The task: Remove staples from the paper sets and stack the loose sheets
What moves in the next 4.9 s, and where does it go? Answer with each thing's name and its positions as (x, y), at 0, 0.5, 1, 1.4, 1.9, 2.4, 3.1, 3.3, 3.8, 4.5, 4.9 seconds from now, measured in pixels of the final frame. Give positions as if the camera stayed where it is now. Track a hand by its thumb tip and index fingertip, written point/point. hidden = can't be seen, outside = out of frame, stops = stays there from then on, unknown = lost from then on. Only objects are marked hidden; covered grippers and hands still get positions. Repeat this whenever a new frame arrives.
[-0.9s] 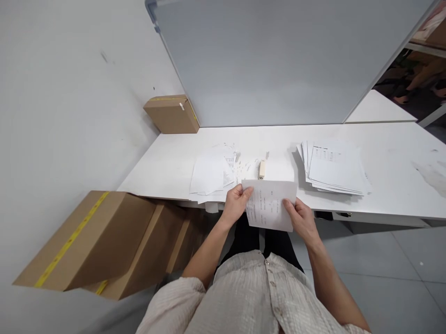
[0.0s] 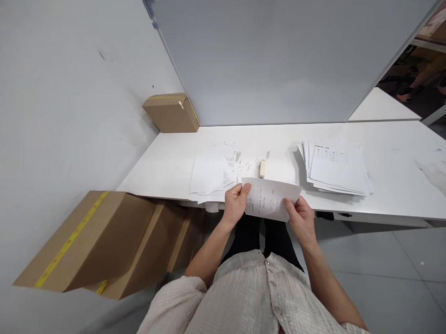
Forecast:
white paper set with sparse print: (270, 199) (268, 203) (270, 210) (277, 213) (278, 203) (278, 203) (350, 157) (340, 161) (337, 166) stops
blank white paper set: hidden hidden hidden hidden hidden (207, 173) (207, 173) (207, 173) (207, 173) (212, 176) (238, 201)
left hand: (249, 185)/(237, 198) (247, 185)/(241, 198) (253, 190)/(253, 196) (255, 193)/(255, 189) (254, 181)/(261, 171) (254, 181)/(262, 174) (252, 182)/(259, 170) (251, 182)/(258, 169) (237, 183)/(235, 173) (224, 194)/(224, 197) (230, 205)/(233, 206)
right hand: (287, 200)/(284, 201) (282, 206)/(281, 206) (284, 211)/(284, 212) (290, 210)/(289, 210) (289, 201)/(289, 204) (289, 200)/(289, 203) (366, 158)/(365, 163) (352, 155)/(360, 161) (295, 182)/(295, 177) (263, 197)/(263, 188) (249, 206)/(244, 207)

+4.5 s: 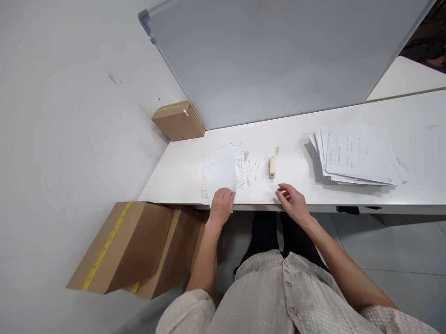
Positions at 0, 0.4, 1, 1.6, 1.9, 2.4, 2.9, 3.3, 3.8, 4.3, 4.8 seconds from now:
blank white paper set: (222, 178) (250, 202) (280, 209) (265, 204) (274, 211) (273, 183) (276, 184) (275, 184) (277, 191) (278, 207) (296, 206)
left hand: (235, 196)/(236, 198) (241, 207)/(244, 207) (218, 202)/(221, 200) (247, 210)/(249, 210) (257, 218)/(256, 223) (244, 182)/(249, 176) (251, 176)/(255, 173) (248, 177)/(251, 183) (249, 179)/(249, 193) (253, 185)/(256, 190) (262, 179)/(266, 171)
right hand: (276, 195)/(275, 186) (261, 206)/(256, 208) (295, 194)/(296, 202) (292, 198)/(286, 199) (289, 198)/(285, 196) (294, 185)/(287, 179) (292, 184)/(286, 175) (292, 185)/(285, 177) (292, 189)/(286, 182) (293, 210)/(287, 206) (308, 204)/(305, 205)

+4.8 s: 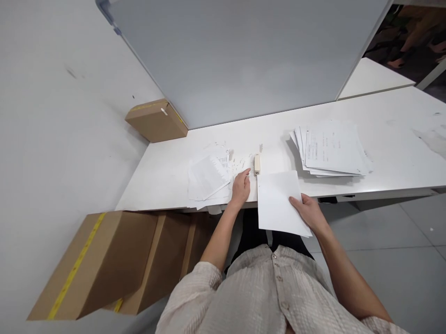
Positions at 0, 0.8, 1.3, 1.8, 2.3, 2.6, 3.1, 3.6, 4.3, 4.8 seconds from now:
blank white paper set: (280, 202) (278, 196) (281, 201) (332, 140) (328, 149) stops
white paper set with small stamps: hidden (206, 176) (206, 176) (206, 176) (206, 176) (207, 174) (208, 177) (229, 194) (239, 211) (253, 216)
left hand: (247, 178)/(250, 170) (247, 180)/(256, 170) (247, 180)/(255, 167) (247, 181)/(251, 169) (220, 191)/(217, 185) (217, 190)/(219, 188) (214, 190)/(217, 189) (238, 217)/(240, 216) (248, 236)/(248, 235) (221, 191)/(222, 190)
right hand: (291, 199)/(289, 200) (287, 192)/(286, 195) (293, 194)/(291, 194) (344, 138)/(351, 141) (296, 170)/(297, 161) (260, 200)/(258, 196) (257, 202)/(254, 202) (249, 207)/(255, 208) (258, 216)/(259, 220) (270, 218)/(266, 217)

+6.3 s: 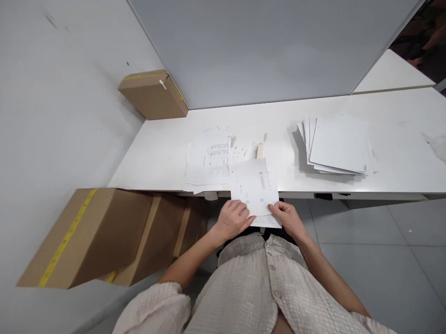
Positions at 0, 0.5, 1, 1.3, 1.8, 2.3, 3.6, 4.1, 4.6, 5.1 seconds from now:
white paper set with small stamps: (254, 192) (257, 200) (260, 201) (259, 201) (260, 203) (268, 199) (269, 199) (275, 200) (278, 190) (277, 187)
left hand: (249, 214)/(244, 216) (240, 193)/(248, 197) (249, 197)/(247, 194) (248, 195)/(244, 196) (248, 196)/(246, 197) (244, 189)/(245, 187) (251, 190)/(253, 188) (252, 178)/(250, 171) (250, 168)/(253, 158) (249, 168)/(258, 158)
right hand: (270, 205)/(278, 215) (276, 215)/(282, 220) (281, 218)/(286, 223) (279, 222)/(285, 227) (278, 221)/(277, 213) (284, 195)/(282, 191) (284, 197)/(281, 194) (288, 199)/(288, 199) (291, 190)/(291, 191) (290, 187)/(290, 188)

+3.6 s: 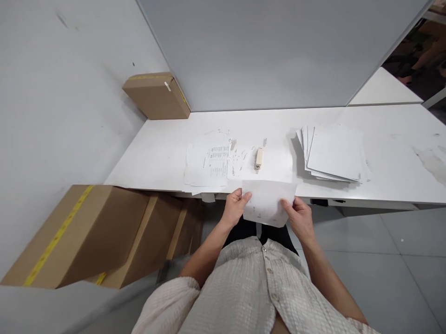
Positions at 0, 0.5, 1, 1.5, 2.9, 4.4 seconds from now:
white paper set with small stamps: (268, 202) (273, 204) (276, 194) (275, 191) (334, 152) (334, 152)
left hand: (251, 193)/(252, 191) (252, 181)/(250, 175) (250, 171)/(253, 161) (249, 172)/(258, 162) (247, 176)/(252, 166) (219, 186)/(223, 188)
right hand: (282, 201)/(280, 198) (286, 203)/(286, 204) (290, 195)/(289, 196) (288, 191)/(288, 192) (352, 149)/(359, 145) (247, 182)/(239, 187)

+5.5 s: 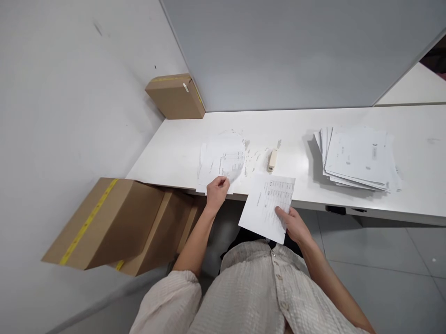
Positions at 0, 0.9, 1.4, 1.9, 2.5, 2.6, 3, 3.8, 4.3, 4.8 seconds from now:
white paper set with printed tables: (267, 207) (264, 205) (271, 201) (281, 169) (283, 170) (282, 171) (283, 206) (286, 194) (285, 195) (374, 157)
left hand: (227, 181)/(229, 182) (272, 227)/(272, 227) (265, 215)/(266, 216) (257, 168)/(261, 167) (258, 167)/(258, 174) (257, 168)/(257, 175) (260, 183)/(261, 183) (261, 172)/(272, 163) stops
right hand: (276, 207)/(272, 202) (276, 204)/(270, 201) (280, 205)/(276, 203) (293, 179)/(288, 174) (290, 177)/(287, 171) (291, 181)/(288, 175) (294, 208)/(291, 204) (296, 197)/(294, 194) (296, 198)/(294, 194) (380, 170)/(383, 166)

